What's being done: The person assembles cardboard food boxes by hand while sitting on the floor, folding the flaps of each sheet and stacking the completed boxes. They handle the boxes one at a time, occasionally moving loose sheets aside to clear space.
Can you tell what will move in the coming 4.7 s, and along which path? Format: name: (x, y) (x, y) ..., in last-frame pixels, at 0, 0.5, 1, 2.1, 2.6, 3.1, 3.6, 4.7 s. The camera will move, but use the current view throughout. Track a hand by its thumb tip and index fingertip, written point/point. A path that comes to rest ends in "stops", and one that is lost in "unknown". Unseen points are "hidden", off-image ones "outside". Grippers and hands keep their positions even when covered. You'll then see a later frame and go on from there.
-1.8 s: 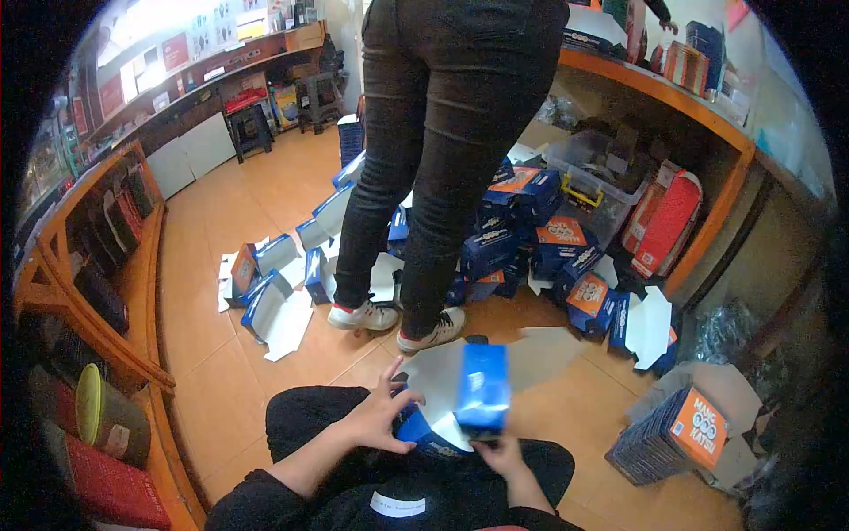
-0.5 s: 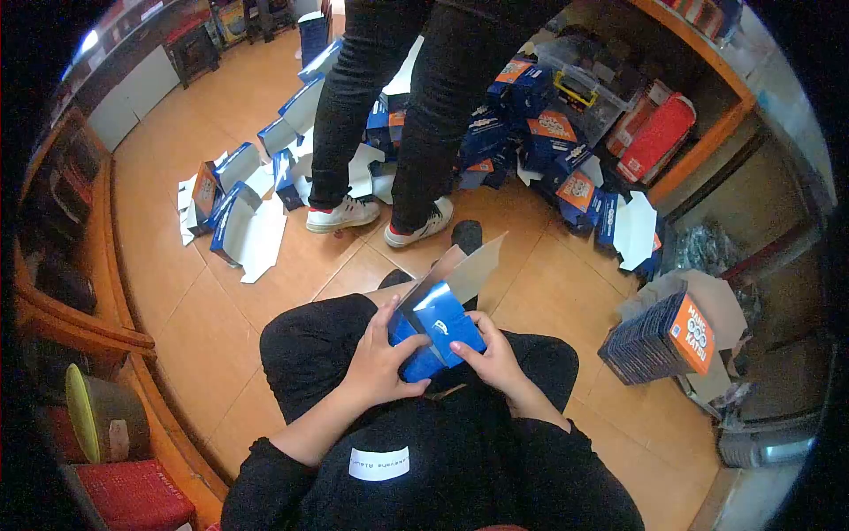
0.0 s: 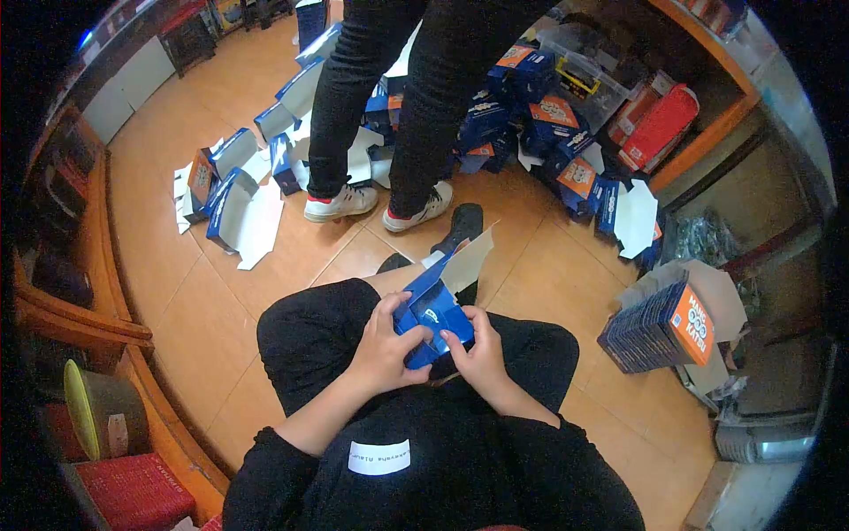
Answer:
stack of nested blue and orange food boxes: (417, 332) (415, 322) (415, 345) (425, 347) (445, 364) (450, 365) (472, 327) (422, 287)
blue and orange food box: (443, 303) (438, 306) (442, 325) (460, 324) (482, 340) (469, 345) hidden hidden
left hand: (425, 367)/(427, 337) (428, 363)/(430, 338) (423, 384)/(429, 362) (434, 355)/(406, 311) (440, 346)/(454, 321) (443, 359)/(459, 329) (474, 398)/(495, 360) (405, 329)/(394, 302)
right hand: (445, 332)/(459, 313) (437, 339)/(454, 312) (440, 368)/(445, 341) (439, 386)/(433, 359) (434, 367)/(441, 351) (421, 378)/(418, 363) (455, 356)/(452, 329) (591, 237)/(602, 234)

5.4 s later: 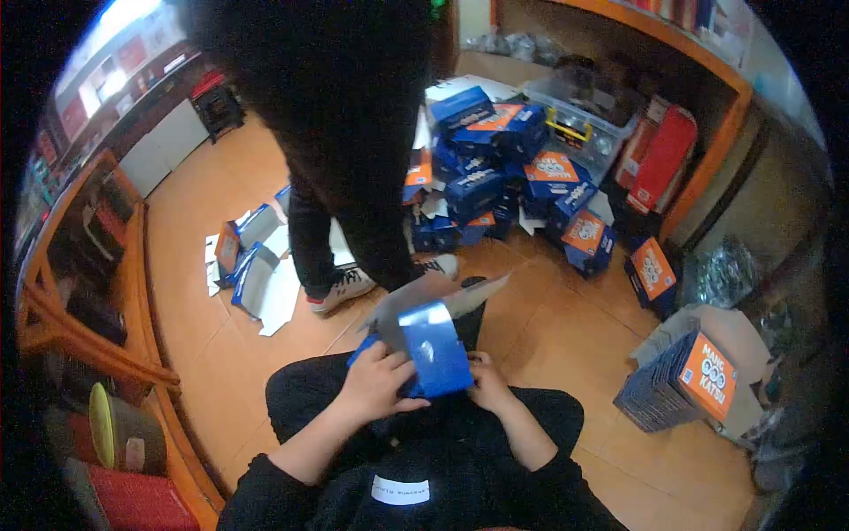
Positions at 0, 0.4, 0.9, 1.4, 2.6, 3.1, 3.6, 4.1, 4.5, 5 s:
stack of nested blue and orange food boxes: (385, 348) (386, 369) (392, 384) (389, 382) (404, 396) (502, 325) (513, 311) (408, 303) (406, 321) (377, 338)
blue and orange food box: (435, 342) (389, 358) (373, 362) (368, 369) (359, 390) hidden hidden hidden hidden hidden
blue and orange food box: (265, 289) (265, 289) (265, 289) (265, 289) (265, 289) (265, 289) (247, 300) (210, 308) (253, 231) (439, 307)
left hand: (422, 400)/(411, 370) (408, 406)/(399, 385) (402, 392)/(398, 384) (402, 405)/(396, 391) (381, 389)/(385, 368) (262, 329)/(249, 315) (246, 323)/(230, 318) (196, 330)/(173, 311) (249, 336)/(238, 325) (448, 383)/(466, 368)
right hand: (462, 375)/(454, 363) (461, 383)/(447, 359) (431, 383)/(437, 365) (415, 393)/(424, 373) (375, 424)/(382, 389) (499, 339)/(499, 305) (509, 334)/(517, 308) (392, 355)/(379, 330) (397, 375)/(375, 355) (488, 375)/(472, 349)

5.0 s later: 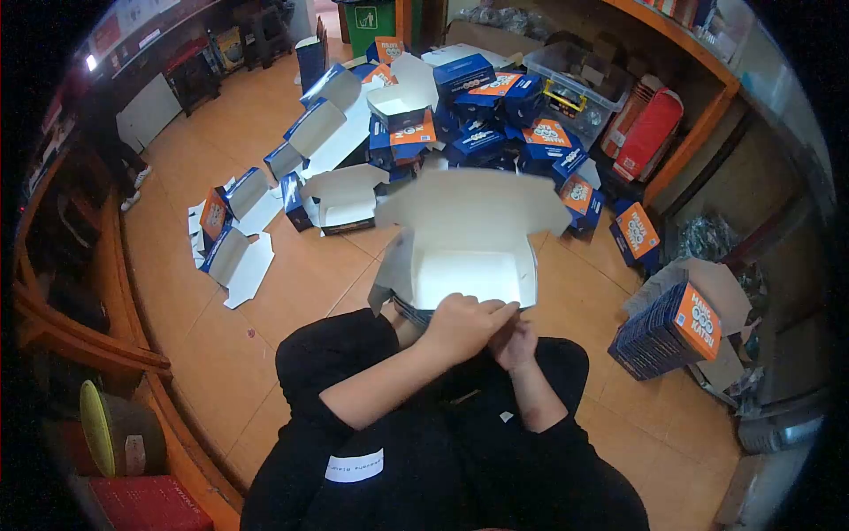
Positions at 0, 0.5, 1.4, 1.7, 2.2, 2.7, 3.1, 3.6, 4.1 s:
stack of nested blue and orange food boxes: (405, 285) (412, 260) (377, 292) (377, 301) (382, 301) (384, 299) (406, 300) (410, 296) (437, 280)
blue and orange food box: (467, 252) (542, 289) (418, 268) (420, 274) (422, 265) (425, 264) (438, 270) (442, 263) hidden
left hand: (492, 319)/(508, 304) (427, 325)/(421, 310) (412, 323)/(408, 313) (413, 326)/(402, 315) (415, 326)/(400, 314) (417, 328)/(410, 318) (387, 309)/(375, 291) (386, 316)/(387, 284) (395, 324)/(394, 286)
right hand: (518, 314)/(497, 292) (532, 276)/(536, 268) (428, 322)/(435, 300) (417, 324)/(425, 308) (422, 322)/(426, 307) (431, 321)/(429, 311) (440, 337)/(435, 323) (414, 308)/(420, 296) (407, 331)/(409, 312)

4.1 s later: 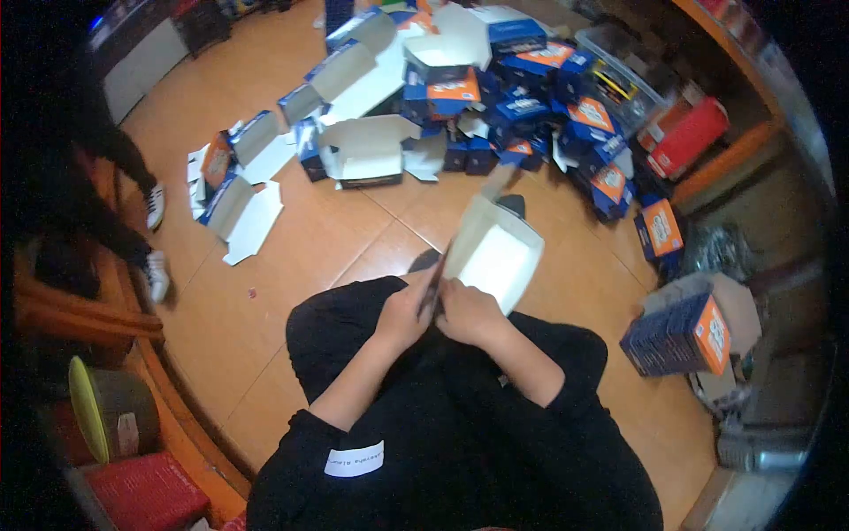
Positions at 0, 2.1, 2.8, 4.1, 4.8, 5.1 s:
stack of nested blue and orange food boxes: (484, 259) (457, 208) (484, 240) (436, 257) (469, 252) (482, 245)
blue and orange food box: (243, 218) (651, 292) (593, 360) (491, 231) (497, 239) hidden
left hand: (432, 303)/(437, 261) (515, 264)/(523, 259) (491, 285)/(495, 280) (471, 304)/(473, 296) (452, 306)/(438, 289) (436, 287)/(436, 257)
right hand: (445, 312)/(446, 290) (464, 311)/(463, 290) (632, 395)/(653, 362) (490, 291)/(491, 270) (493, 307)/(491, 295) (460, 293)/(470, 273)

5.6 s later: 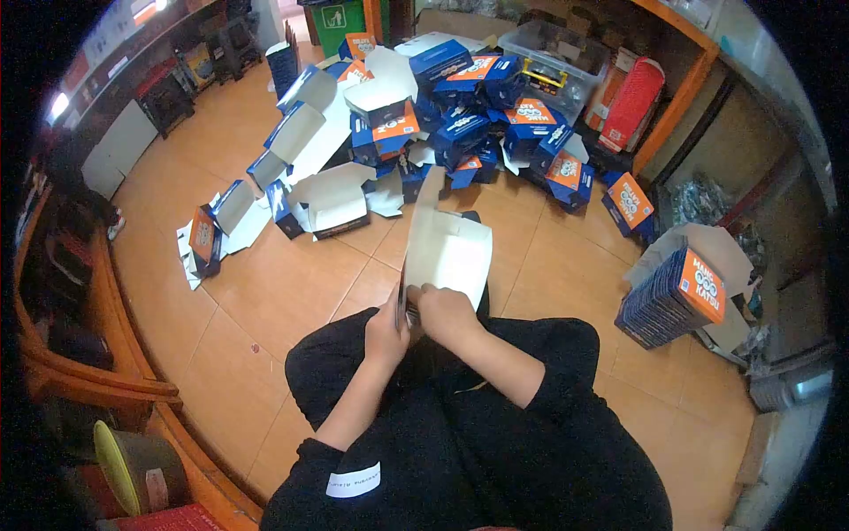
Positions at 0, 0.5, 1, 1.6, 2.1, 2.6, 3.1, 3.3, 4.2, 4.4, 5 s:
stack of nested blue and orange food boxes: (444, 259) (447, 264) (364, 232) (322, 253) stops
left hand: (403, 311)/(398, 279) (403, 316)/(399, 282) (321, 256)/(321, 240) (302, 319)/(289, 299) (339, 404)/(340, 396) (344, 452)/(320, 435) (338, 448)/(315, 435) (338, 448)/(316, 436) (318, 322)/(314, 321) (357, 309)/(345, 306) (390, 305)/(363, 297)
right hand: (420, 307)/(417, 296) (422, 325)/(417, 303) (543, 349)/(559, 307) (565, 333)/(576, 320) (594, 311)/(596, 314) (609, 372)/(622, 378) (252, 191)/(251, 195) (377, 72)/(378, 75) (567, 214)/(555, 208) (579, 243)/(571, 230) (557, 198)/(567, 175)

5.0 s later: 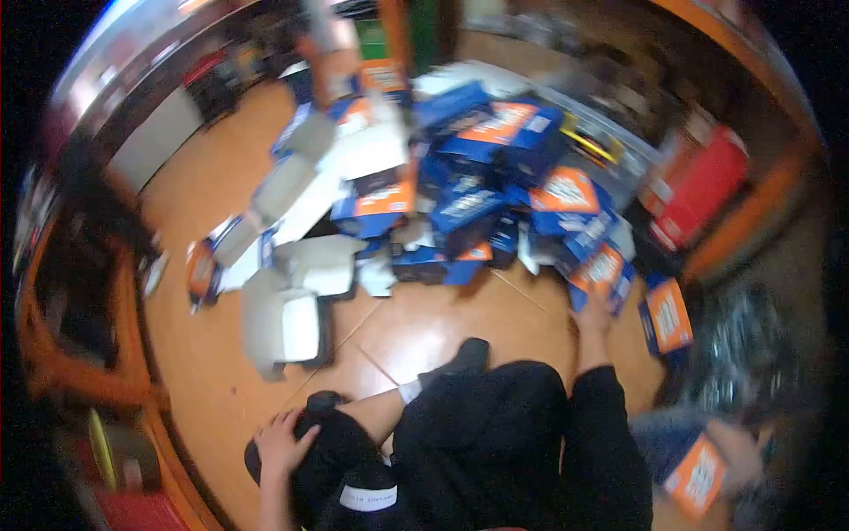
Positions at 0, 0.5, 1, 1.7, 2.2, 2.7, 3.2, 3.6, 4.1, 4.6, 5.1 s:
stack of nested blue and orange food boxes: (289, 328) (291, 323) (344, 339) (362, 348) (362, 354) (358, 337) (360, 328) (366, 322) (366, 307) (368, 305) (375, 304)
blue and orange food box: (601, 276) (640, 304) (430, 213) (368, 316) (367, 315) (368, 304) (372, 298) (379, 295) (374, 287) (375, 292) (385, 292)
left hand: (319, 433)/(298, 414) (315, 368)/(319, 337) (344, 384)/(356, 382) (377, 346)/(381, 335) (375, 356)/(376, 342) (371, 359)/(374, 351) (368, 366)/(373, 362) (376, 370)/(383, 355) (376, 358)/(378, 354) (377, 358)/(381, 349) (362, 390)/(346, 358)
right hand: (576, 309)/(597, 281) (683, 330)/(687, 325) (520, 223)/(510, 199) (381, 328)/(388, 294) (355, 380)/(361, 366) (368, 363)/(360, 347) (379, 354)/(375, 346) (393, 342)/(388, 340) (383, 336)/(377, 330) (388, 341)/(383, 337) (399, 349)/(398, 342)

